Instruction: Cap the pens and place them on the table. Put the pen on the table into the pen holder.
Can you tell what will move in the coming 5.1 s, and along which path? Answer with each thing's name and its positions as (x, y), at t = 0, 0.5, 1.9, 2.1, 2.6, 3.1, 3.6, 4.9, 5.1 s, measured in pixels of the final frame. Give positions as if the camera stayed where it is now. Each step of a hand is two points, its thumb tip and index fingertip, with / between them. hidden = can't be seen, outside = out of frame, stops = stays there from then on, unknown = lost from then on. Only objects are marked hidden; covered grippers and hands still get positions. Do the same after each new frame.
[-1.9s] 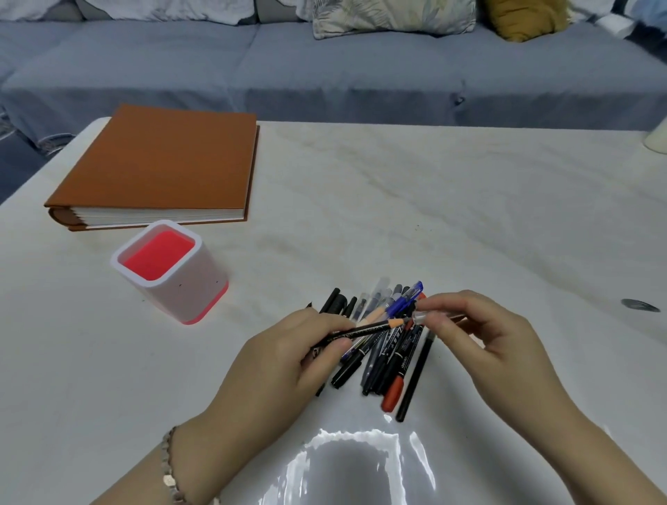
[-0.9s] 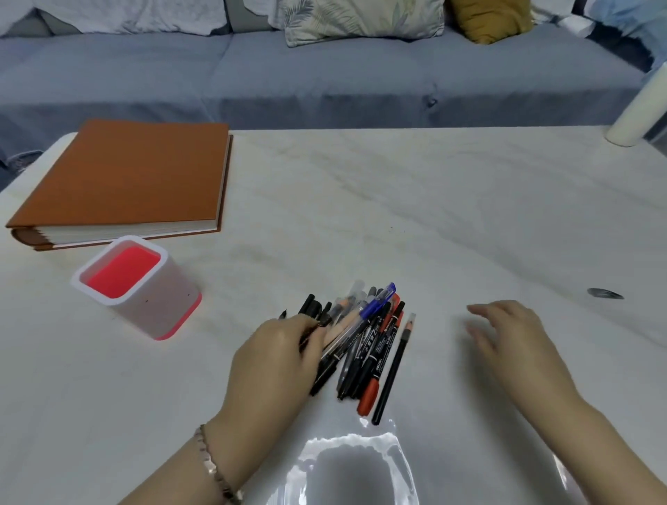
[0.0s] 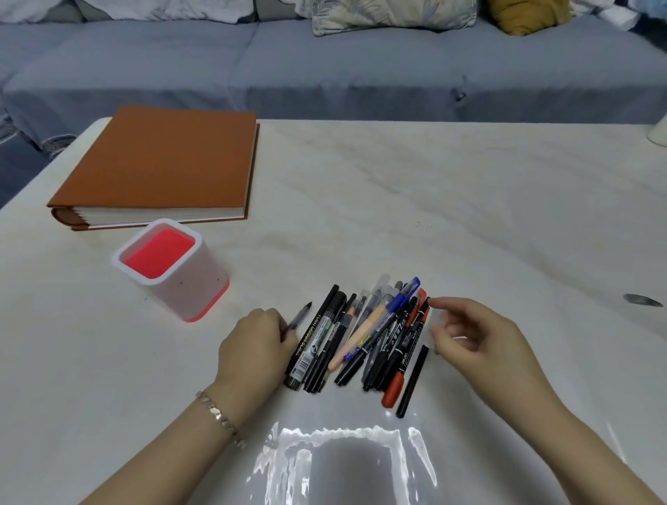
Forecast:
white and pink pen holder: (173, 270) (173, 270) (173, 270) (173, 270) (173, 270) (173, 270) (181, 270) (254, 280) (253, 280)
black gel pen with clear barrel: (295, 321) (334, 329) (330, 330) (337, 338) (353, 350) (352, 334) (212, 211) (229, 274) (229, 274)
translucent pen cap: hidden (398, 303) (416, 314) (427, 326) (393, 342) (377, 326) (258, 194) (277, 266) (277, 266)
slim black twin marker: (385, 351) (385, 351) (385, 351) (385, 351) (385, 351) (385, 351) (385, 351) (362, 274) (304, 196)
slim black twin marker: (356, 359) (356, 359) (356, 359) (356, 359) (356, 359) (356, 359) (356, 359) (366, 286) (301, 229)
blue-capped pen: (382, 319) (382, 319) (382, 319) (382, 319) (382, 319) (382, 319) (382, 319) (359, 283) (321, 219)
peach pen: (361, 332) (361, 332) (361, 332) (361, 332) (361, 332) (361, 332) (361, 332) (330, 280) (285, 213)
left hand: (291, 321)/(285, 334) (335, 335)/(344, 328) (335, 347)/(345, 328) (341, 352)/(355, 340) (353, 360)/(361, 339) (326, 334)/(330, 346) (203, 276)/(138, 221) (267, 299)/(236, 225) (269, 298)/(235, 226)
right hand: (427, 329)/(419, 308) (408, 289)/(403, 281) (409, 305)/(399, 303) (401, 312)/(396, 323) (394, 321)/(376, 332) (357, 321)/(344, 330) (238, 183)/(237, 195) (362, 290)/(364, 291) (310, 239)/(336, 246)

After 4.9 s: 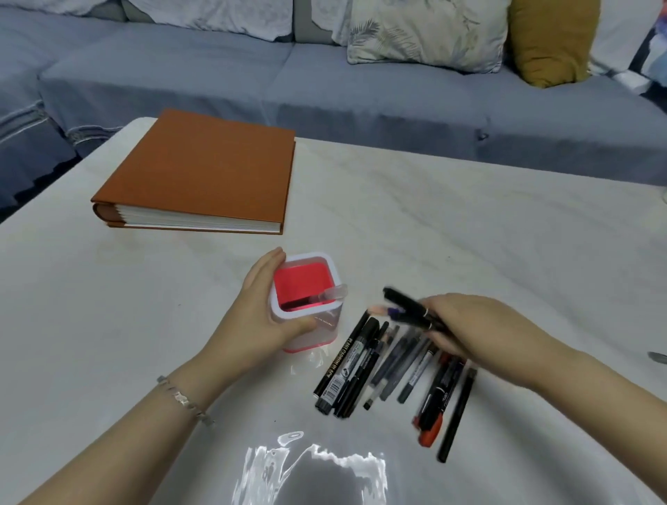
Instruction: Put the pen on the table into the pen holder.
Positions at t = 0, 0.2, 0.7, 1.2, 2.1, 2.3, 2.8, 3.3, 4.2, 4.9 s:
slim black twin marker: (417, 309) (389, 233) (345, 261) (262, 238) (281, 269) stops
slim black twin marker: (422, 322) (387, 266) (344, 311) (384, 313) (260, 229) (255, 280) (326, 299) stops
blue-capped pen: (409, 317) (392, 254) (341, 278) (395, 277) (374, 257) (344, 267) (303, 285) (317, 281) stops
peach pen: (384, 311) (364, 246) (322, 282) (369, 276) (343, 264) (327, 277) (274, 273) (292, 277) stops
thick black marker with barcode: (348, 365) (348, 365) (348, 365) (348, 365) (348, 365) (348, 365) (348, 365) (348, 365) (401, 317) (399, 288)
slim black marker: (360, 373) (360, 373) (360, 373) (360, 373) (360, 373) (360, 373) (360, 373) (360, 373) (399, 302) (248, 249)
left hand: (322, 324)/(290, 245) (323, 322)/(289, 246) (313, 227)/(317, 213) (255, 211)/(258, 188) (238, 210)/(249, 195) (260, 241)/(271, 231) (319, 308)/(281, 240) (322, 313)/(280, 249) (321, 304)/(306, 242) (215, 212)/(212, 185)
right hand: (414, 324)/(415, 325) (390, 275)/(406, 282) (335, 291)/(349, 312) (376, 294)/(382, 307) (370, 264)/(367, 282) (366, 255)/(387, 280) (308, 264)/(312, 238) (390, 353)/(359, 345) (411, 343)/(413, 358) (427, 294)/(399, 309)

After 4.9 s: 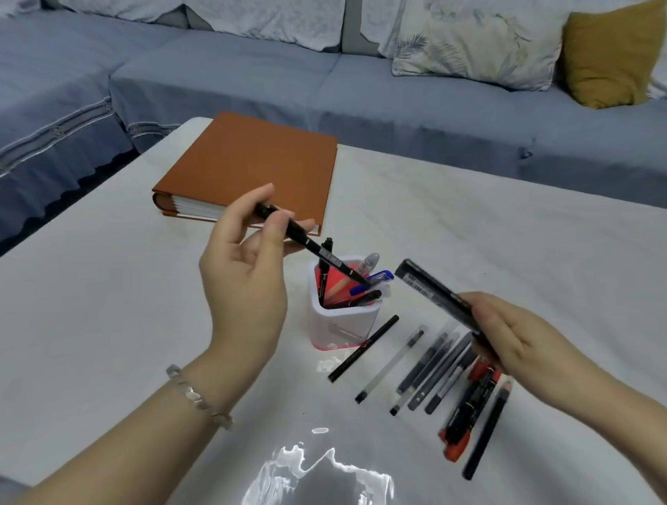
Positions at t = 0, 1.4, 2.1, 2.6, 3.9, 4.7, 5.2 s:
thick black marker with barcode: (443, 297) (367, 275) stops
slim black marker: (311, 244) (330, 290) stops
black gold-lettered pencil and clear pen: (364, 348) (364, 348) (441, 265) (369, 269) hidden hidden hidden
pair of gray translucent gel pens: (422, 367) (422, 367) (422, 367) (422, 367) (428, 346) (388, 285) (389, 297)
left hand: (281, 208)/(282, 183) (337, 301)/(314, 250) (336, 301)/(313, 251) (336, 304)/(318, 252) (358, 313)/(342, 260) stops
right hand: (472, 305)/(440, 317) (402, 347)/(375, 317) (483, 294)/(458, 288) (379, 251)/(363, 254) (451, 345)/(441, 340) (393, 256)/(385, 247) (454, 289)/(435, 275)

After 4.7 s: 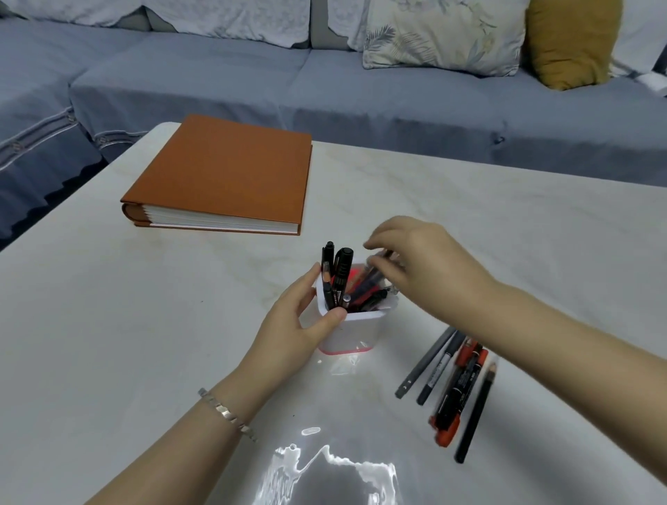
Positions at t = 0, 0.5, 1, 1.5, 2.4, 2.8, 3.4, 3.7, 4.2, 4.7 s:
red marker and black marker pair: (459, 398) (459, 398) (455, 403) (463, 323) (415, 334) (348, 216) (351, 291) stops
long black pencil with clear cap: (476, 411) (476, 411) (466, 413) (483, 337) (433, 309) (447, 274) (383, 276) hidden hidden hidden
red pen and black pen pair: (442, 369) (442, 369) (442, 369) (442, 369) (442, 369) (442, 369) (442, 369) (442, 369) (442, 369) (450, 380)
left hand: (342, 310)/(320, 257) (339, 307)/(320, 257) (344, 308)/(325, 256) (342, 308)/(323, 260) (414, 283)/(417, 272) (333, 192)/(326, 112) (338, 293)/(340, 241) (360, 318)/(325, 244) (372, 316)/(340, 250) (363, 316)/(336, 251)
right hand: (369, 249)/(362, 241) (432, 278)/(413, 265) (502, 410)/(464, 388) (457, 342)/(447, 349) (410, 323)/(369, 363) (453, 282)/(436, 293) (383, 247)/(360, 242) (358, 260)/(344, 227) (481, 346)/(456, 330) (479, 380)/(477, 377)

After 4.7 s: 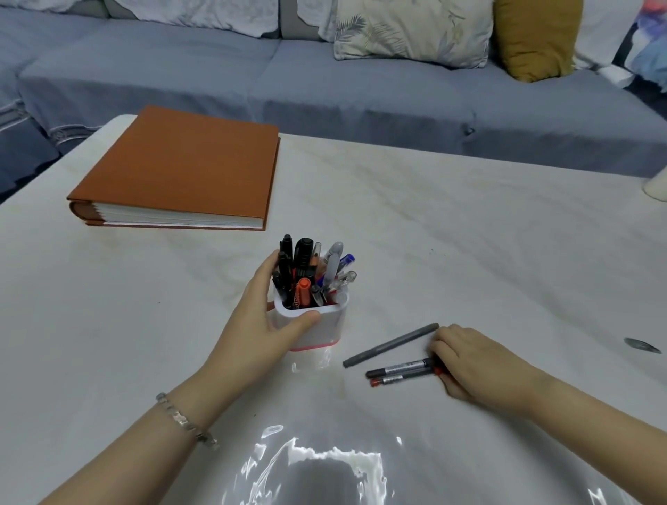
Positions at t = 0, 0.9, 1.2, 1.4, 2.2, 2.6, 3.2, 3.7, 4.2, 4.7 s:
white and pink pen holder: (311, 305) (311, 305) (311, 305) (311, 305) (311, 305) (311, 305) (311, 305) (311, 305) (308, 306) (267, 254)
red pen and black pen pair: (406, 371) (325, 266) (310, 259) (306, 261) (320, 269) stops
solid gray pen: (391, 345) (391, 345) (391, 345) (391, 345) (390, 346) (390, 318) (314, 274) (287, 266) (295, 270) (295, 270)
left hand: (319, 310)/(291, 245) (318, 309)/(289, 245) (315, 307)/(286, 242) (317, 307)/(291, 243) (318, 308)/(288, 245) (322, 310)/(291, 243) (280, 237)/(278, 218) (291, 253)/(292, 222) (309, 317)/(287, 257) (271, 251)/(264, 216)
right hand: (442, 368)/(441, 365) (327, 244)/(360, 239) (301, 209)/(301, 193) (281, 223)/(285, 172) (419, 346)/(413, 328) (442, 312)/(433, 329) (381, 291)/(373, 293) (347, 292)/(345, 269) (332, 314)/(323, 289) (281, 247)/(282, 253)

